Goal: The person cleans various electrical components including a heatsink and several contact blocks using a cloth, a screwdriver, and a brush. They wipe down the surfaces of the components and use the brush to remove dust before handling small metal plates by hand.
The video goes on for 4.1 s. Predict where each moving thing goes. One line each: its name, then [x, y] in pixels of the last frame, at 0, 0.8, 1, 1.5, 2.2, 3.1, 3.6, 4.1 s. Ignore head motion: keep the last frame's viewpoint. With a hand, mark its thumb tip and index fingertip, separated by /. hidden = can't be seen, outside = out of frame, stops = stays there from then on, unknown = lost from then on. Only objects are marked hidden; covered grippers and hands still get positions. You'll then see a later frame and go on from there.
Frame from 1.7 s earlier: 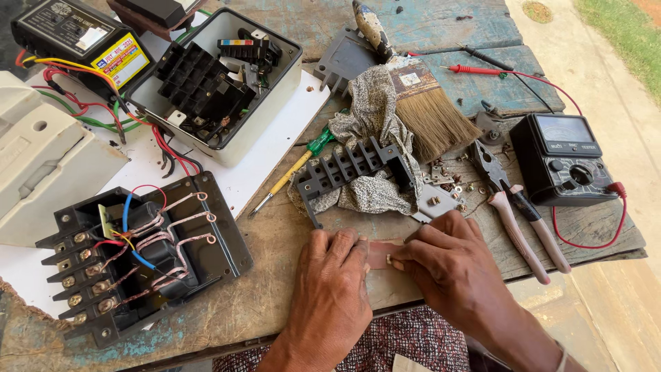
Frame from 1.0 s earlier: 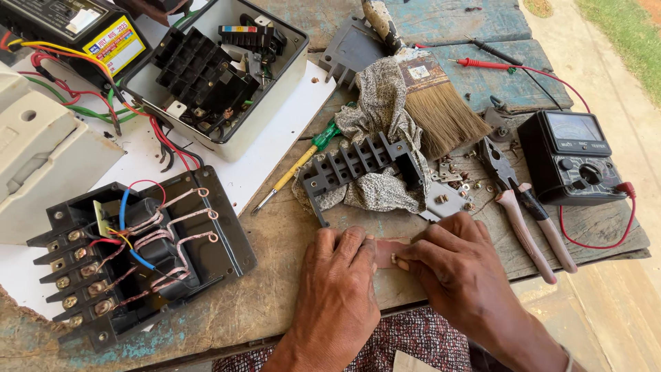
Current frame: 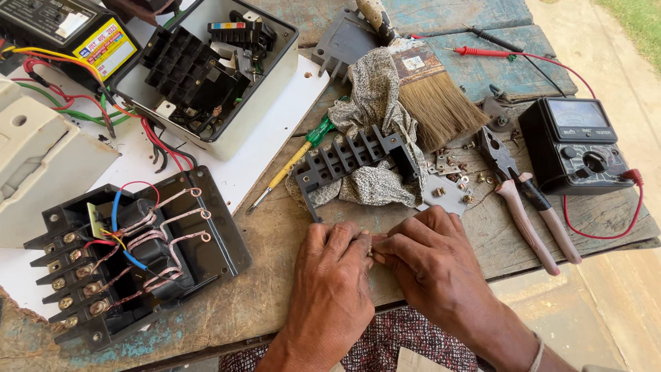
small metal contact plate: [371, 251] [397, 255] [385, 249] hidden hidden hidden [382, 248] [403, 252]
left hand: [369, 265]/[368, 239] [370, 267]/[368, 242] [370, 266]/[368, 241] [371, 271]/[369, 246] [371, 271]/[367, 252] [373, 265]/[367, 233] [375, 262]/[371, 236] [375, 264]/[372, 234]
right hand: [389, 263]/[391, 253] [401, 261]/[403, 254] [394, 255]/[401, 251] [388, 259]/[391, 251] [389, 270]/[395, 263] [387, 250]/[391, 242] [395, 253]/[398, 245] [401, 255]/[401, 246]

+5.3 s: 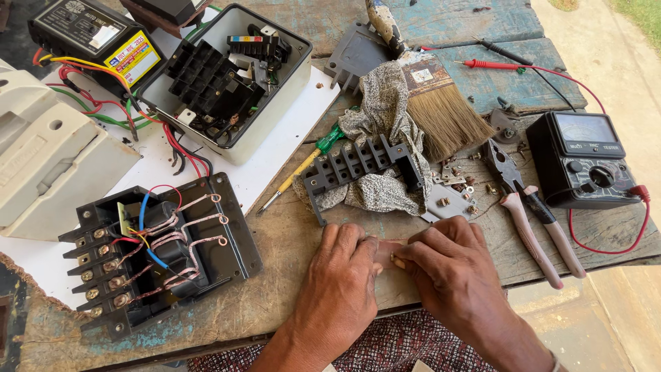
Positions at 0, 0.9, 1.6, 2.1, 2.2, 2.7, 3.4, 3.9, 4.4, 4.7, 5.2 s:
small metal contact plate: [393, 256] hidden hidden hidden [404, 262] [395, 261] [394, 257] [398, 265] [406, 262] [403, 262] [396, 260]
right hand: [397, 267]/[396, 253] [391, 264]/[388, 251] [396, 268]/[394, 256] [395, 268]/[392, 253] [404, 269]/[402, 257] [402, 276]/[397, 250] [413, 271]/[408, 250] [395, 266]/[395, 255] [421, 280]/[419, 257] [381, 261]/[377, 243] [404, 274]/[402, 253]

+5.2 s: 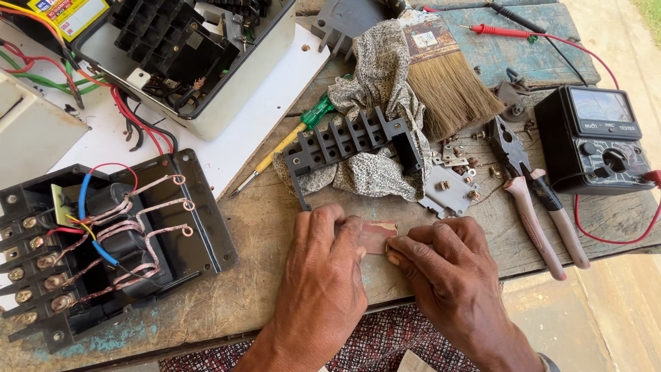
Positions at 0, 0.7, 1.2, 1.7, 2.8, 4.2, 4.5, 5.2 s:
small metal contact plate: [388, 246] hidden hidden hidden [366, 235] [358, 230] [368, 235] [392, 246]
left hand: [364, 255]/[359, 221] [347, 253]/[355, 220] [351, 252]/[355, 221] [347, 255]/[354, 226] [353, 253]/[356, 223] [349, 250]/[351, 224] [346, 256]/[351, 229] [358, 258]/[353, 230]
right hand: [396, 261]/[394, 239] [364, 241]/[363, 225] [375, 244]/[375, 230] [372, 253]/[369, 238] [380, 245]/[374, 232] [377, 250]/[374, 233] [371, 255]/[364, 237] [408, 256]/[402, 231]

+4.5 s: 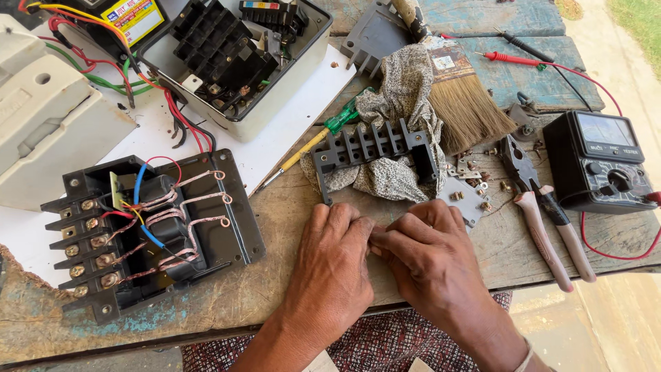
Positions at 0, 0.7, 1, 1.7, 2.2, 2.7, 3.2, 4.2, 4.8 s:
small metal contact plate: [382, 237] [406, 249] [399, 244] [400, 251] [390, 245] [373, 237] hidden hidden [375, 238]
left hand: [361, 257]/[367, 231] [373, 259]/[368, 232] [375, 258]/[371, 232] [374, 256]/[370, 229] [373, 256]/[370, 233] [369, 253]/[371, 233] [371, 255]/[370, 239] [360, 255]/[366, 231] [372, 255]/[371, 236]
right hand: [386, 256]/[380, 239] [421, 258]/[416, 235] [403, 256]/[401, 239] [412, 265]/[406, 244] [396, 258]/[397, 237] [387, 252]/[384, 233] [380, 245]/[379, 230] [385, 257]/[383, 240] [397, 260]/[387, 235]

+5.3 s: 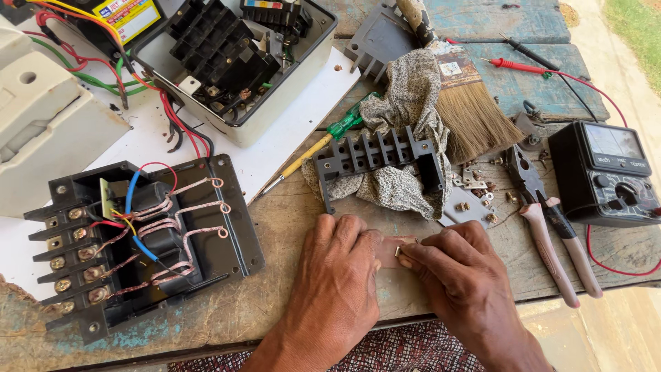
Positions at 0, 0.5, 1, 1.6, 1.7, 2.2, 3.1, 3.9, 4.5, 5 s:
small metal contact plate: [399, 251] [399, 251] [400, 252] [403, 252] [403, 253] [399, 260] [452, 251] [452, 251] hidden hidden
small metal contact plate: [473, 180] [473, 180] [473, 180] [473, 180] [473, 180] [473, 180] [473, 180] [486, 180] [387, 256] [382, 252]
right hand: [399, 262]/[395, 242] [402, 269]/[389, 245] [399, 258]/[390, 238] [394, 263]/[391, 246] [397, 257]/[396, 242] [413, 279]/[414, 261] [499, 209]/[498, 194] [508, 181]/[505, 169] [412, 274]/[410, 250] [392, 270]/[389, 244]

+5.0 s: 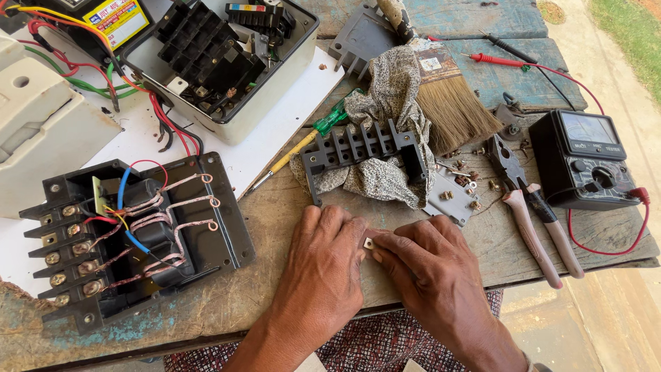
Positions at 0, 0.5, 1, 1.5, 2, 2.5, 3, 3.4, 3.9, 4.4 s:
small metal contact plate: [370, 244] [364, 239] [385, 246] [383, 245] [381, 244] [379, 246] [377, 248] [382, 254] [375, 246] [368, 237]

